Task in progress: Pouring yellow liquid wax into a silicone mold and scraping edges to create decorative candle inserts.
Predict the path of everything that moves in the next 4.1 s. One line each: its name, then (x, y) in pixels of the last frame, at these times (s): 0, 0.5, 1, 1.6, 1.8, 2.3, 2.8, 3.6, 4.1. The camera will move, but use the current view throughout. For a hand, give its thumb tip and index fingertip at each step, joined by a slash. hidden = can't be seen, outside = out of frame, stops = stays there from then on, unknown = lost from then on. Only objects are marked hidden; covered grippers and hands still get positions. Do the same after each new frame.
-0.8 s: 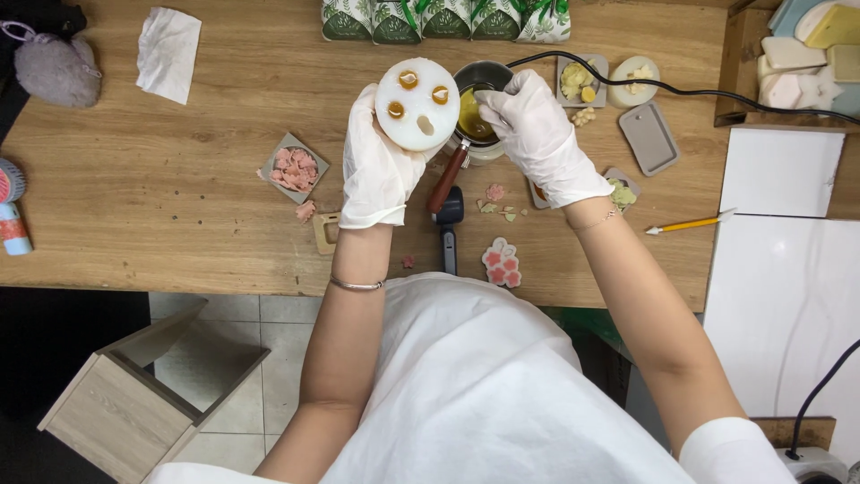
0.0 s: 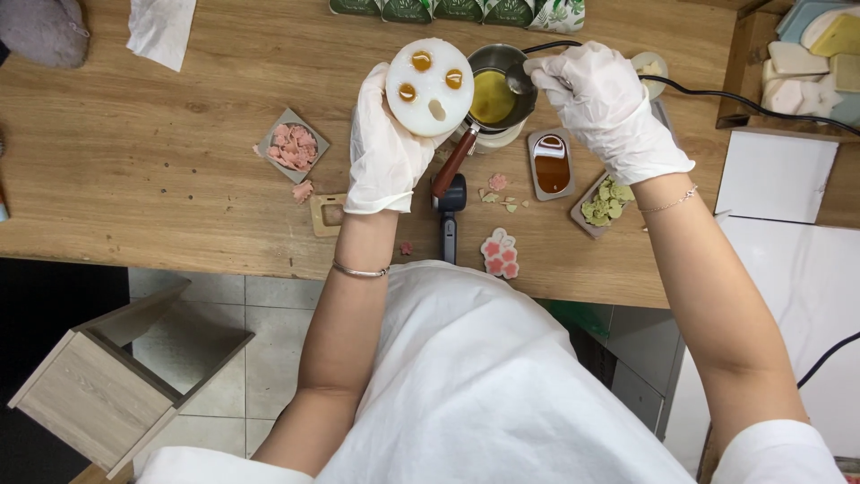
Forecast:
small metal ladle spoon: (527, 81) (532, 83) (538, 69) (506, 93) (506, 93) (506, 93) (492, 103) (501, 100) (512, 96)
right hand: (533, 74)/(541, 76) (540, 62)/(546, 69) (552, 48)/(555, 53) (576, 89)/(574, 94) (527, 117)/(529, 123) (544, 111)/(546, 116) (510, 90)/(511, 86) (533, 67)/(538, 63) (539, 71)/(530, 78)

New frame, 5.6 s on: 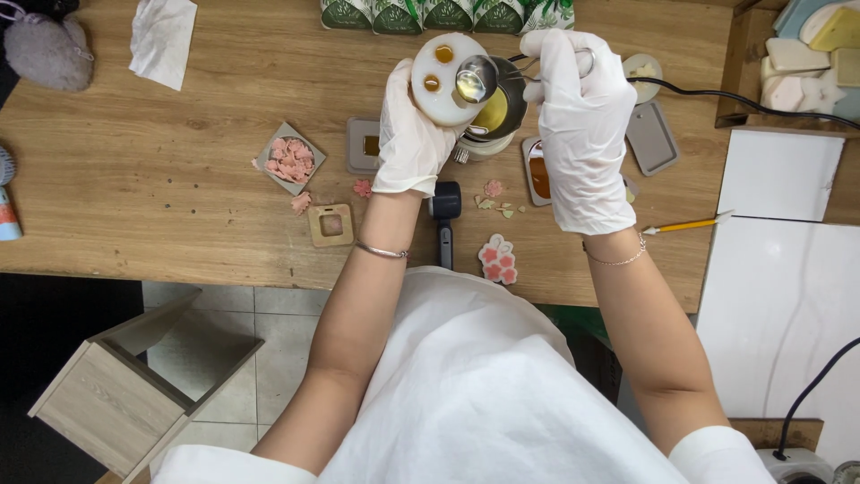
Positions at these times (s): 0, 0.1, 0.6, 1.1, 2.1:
round white silicone mold: (450, 79) (451, 80) (455, 77) (426, 88) (434, 86)
small metal ladle spoon: (500, 77) (499, 77) (489, 88) (513, 91) (528, 76)
left hand: (406, 58)/(448, 45) (406, 59)/(448, 44) (409, 56)/(449, 41) (383, 72)/(412, 58) (391, 69)/(427, 53)
right hand: (553, 47)/(535, 48) (540, 52)/(528, 45) (500, 98)/(500, 72) (550, 65)/(539, 69) (603, 33)/(571, 53)

